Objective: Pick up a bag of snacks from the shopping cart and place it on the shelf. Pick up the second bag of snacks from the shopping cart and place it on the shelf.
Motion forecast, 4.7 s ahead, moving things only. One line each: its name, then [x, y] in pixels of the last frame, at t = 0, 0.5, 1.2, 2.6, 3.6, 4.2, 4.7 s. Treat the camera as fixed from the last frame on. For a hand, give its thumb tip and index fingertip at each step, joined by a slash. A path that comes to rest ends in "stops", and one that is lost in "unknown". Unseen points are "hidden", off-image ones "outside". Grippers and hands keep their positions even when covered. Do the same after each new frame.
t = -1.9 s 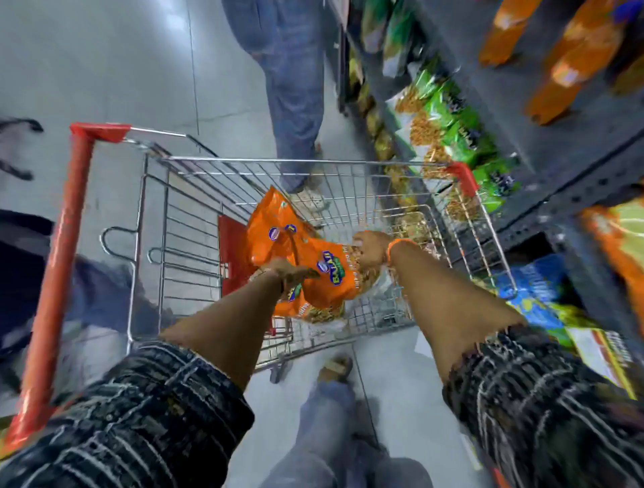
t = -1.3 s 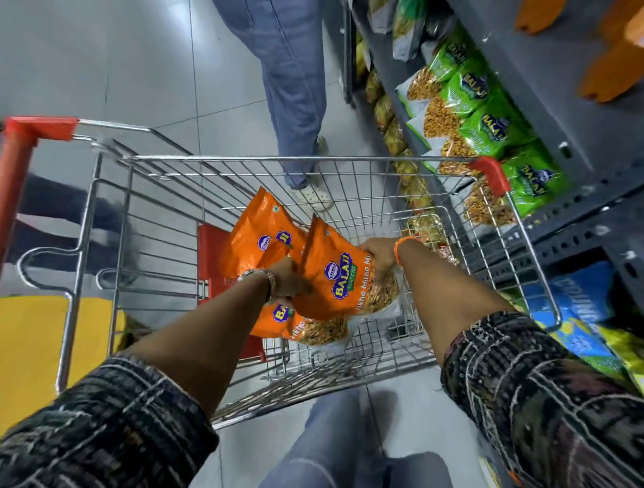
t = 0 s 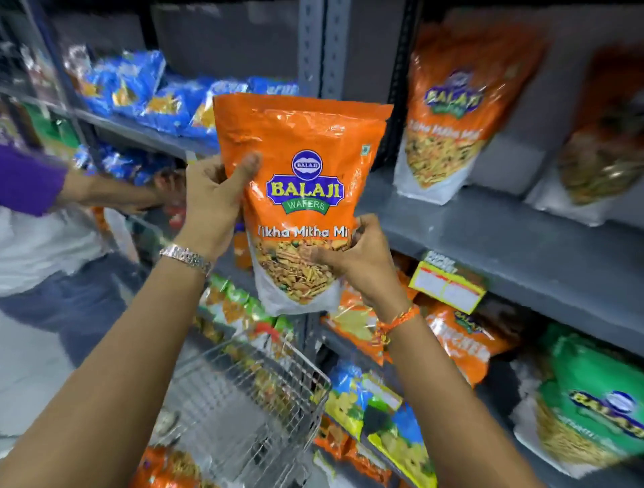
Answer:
orange Balaji Tikha Mitha Mix bag: [300, 201] [548, 93] [637, 149] outside stops
orange Balaji Tikha Mitha Mix bag: hidden hidden hidden hidden outside outside [192, 460]
left hand: [261, 156]/[268, 166] [503, 133]/[490, 108] [595, 181]/[580, 154] [325, 239]/[318, 217] [124, 468]/[93, 475] outside [176, 436]/[171, 429]
right hand: [307, 249]/[347, 225] [505, 157]/[557, 149] [604, 190]/outside [349, 242]/[375, 202] outside/[190, 467] outside/[201, 479] [238, 469]/[221, 454]

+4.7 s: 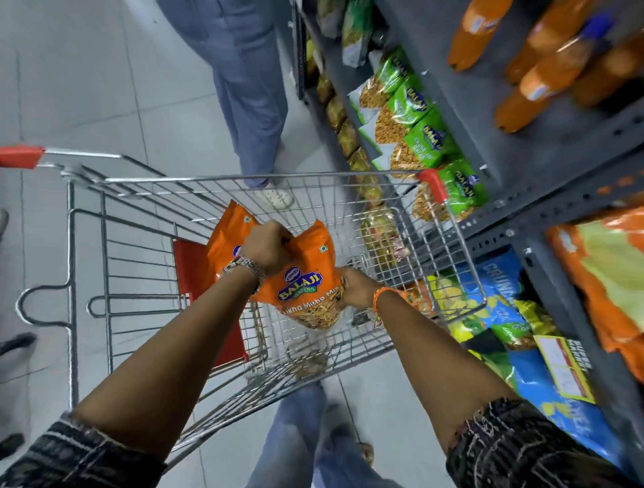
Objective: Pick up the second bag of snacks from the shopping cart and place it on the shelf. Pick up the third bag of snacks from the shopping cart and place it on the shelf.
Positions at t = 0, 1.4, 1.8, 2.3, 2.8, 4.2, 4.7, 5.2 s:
orange Balaji Tikha Mitha Mix bag: [227, 241] hidden hidden hidden hidden [251, 254] [253, 256] [299, 231]

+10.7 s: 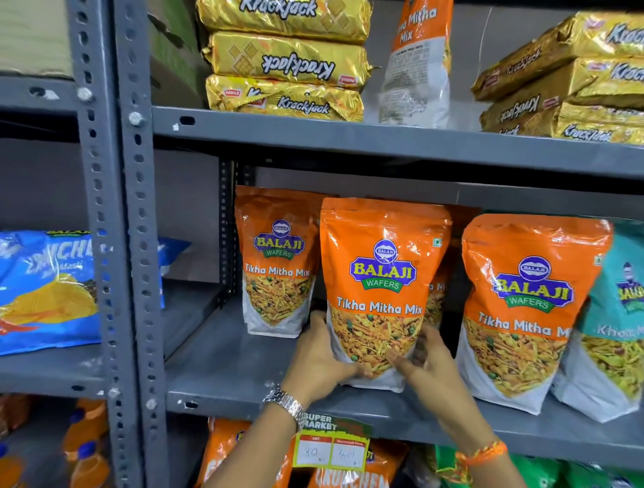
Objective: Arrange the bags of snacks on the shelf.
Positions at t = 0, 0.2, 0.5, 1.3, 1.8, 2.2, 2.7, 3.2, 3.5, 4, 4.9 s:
orange Balaji Tikha Mitha Mix bag: [442, 285] [442, 285] [442, 285] [442, 285] [442, 285] [442, 285] [409, 273] [411, 271] [410, 273] [415, 267] [415, 267]
orange Balaji Tikha Mitha Mix bag: [380, 290] [366, 292] [313, 289] [260, 283] stops
orange Balaji Tikha Mitha Mix bag: [525, 307] [525, 307] [525, 307] [525, 307] [525, 307] [525, 307] [525, 307] [525, 307] [525, 307] [520, 306] [430, 294]
left hand: [374, 372]/[337, 322] [351, 372]/[313, 326] [301, 373]/[267, 330] [243, 369]/[216, 323] [240, 363]/[214, 322] [251, 356]/[211, 317] [390, 308]/[366, 290] [396, 312]/[396, 293] [390, 309]/[380, 291] [507, 394]/[461, 323] [419, 376]/[398, 321]
right hand: [386, 358]/[403, 328] [370, 363]/[392, 336] [321, 360]/[350, 339] [267, 351]/[301, 330] [264, 349]/[300, 330] [303, 345]/[334, 323] [382, 331]/[444, 320] [386, 327]/[442, 315] [393, 350]/[423, 319] [511, 379]/[543, 364] [439, 377]/[452, 346]

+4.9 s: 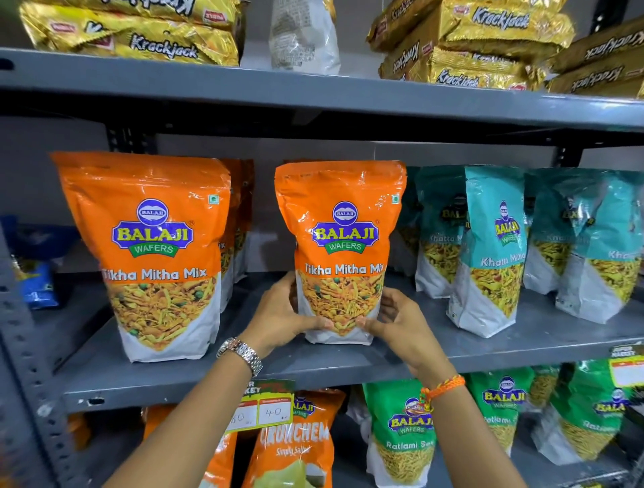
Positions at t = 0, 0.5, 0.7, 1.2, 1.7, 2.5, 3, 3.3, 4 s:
orange Balaji Tikha Mitha Mix bag: [153, 257] [153, 257] [153, 249] [165, 248] [163, 253] [163, 253] [163, 253] [163, 253] hidden
teal Balaji Khatta Mitha Mix bag: [491, 250] [491, 250] [491, 250] [491, 250] [491, 250] [487, 246] [480, 244] stops
left hand: [336, 326]/[317, 280] [269, 313]/[239, 269] [211, 333]/[117, 291] [202, 345]/[124, 287] [231, 323]/[148, 274] [512, 322]/[460, 290] [477, 325]/[444, 274] [477, 323]/[448, 273] outside/[582, 279]
right hand: [357, 325]/[368, 296] [353, 328]/[369, 295] [343, 329]/[365, 291] [342, 331]/[361, 292] [373, 319]/[392, 284] [501, 306]/[498, 276] [497, 310]/[510, 283] [500, 308]/[511, 281] [616, 278]/[604, 275]

